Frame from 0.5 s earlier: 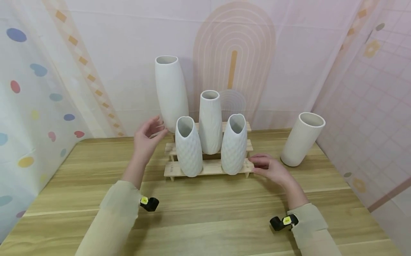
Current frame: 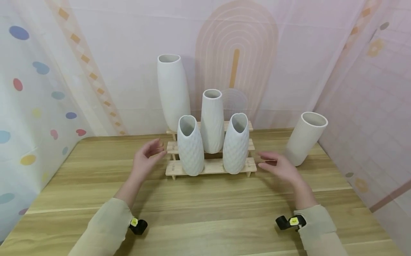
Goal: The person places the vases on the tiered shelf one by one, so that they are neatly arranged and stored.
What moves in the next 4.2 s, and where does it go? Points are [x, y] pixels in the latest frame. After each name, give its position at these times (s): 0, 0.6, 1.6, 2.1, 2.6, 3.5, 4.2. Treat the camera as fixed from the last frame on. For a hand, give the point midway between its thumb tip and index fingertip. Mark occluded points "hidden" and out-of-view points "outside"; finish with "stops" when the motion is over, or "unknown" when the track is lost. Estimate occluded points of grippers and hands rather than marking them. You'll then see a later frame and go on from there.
cream cylindrical vase: [305, 139] [305, 139] [305, 139] [305, 139] [304, 138] [291, 123] [261, 101]
left hand: [155, 145] [161, 163] stops
right hand: [249, 158] [282, 155] [310, 144] [298, 134] [292, 134] [279, 120] [251, 98]

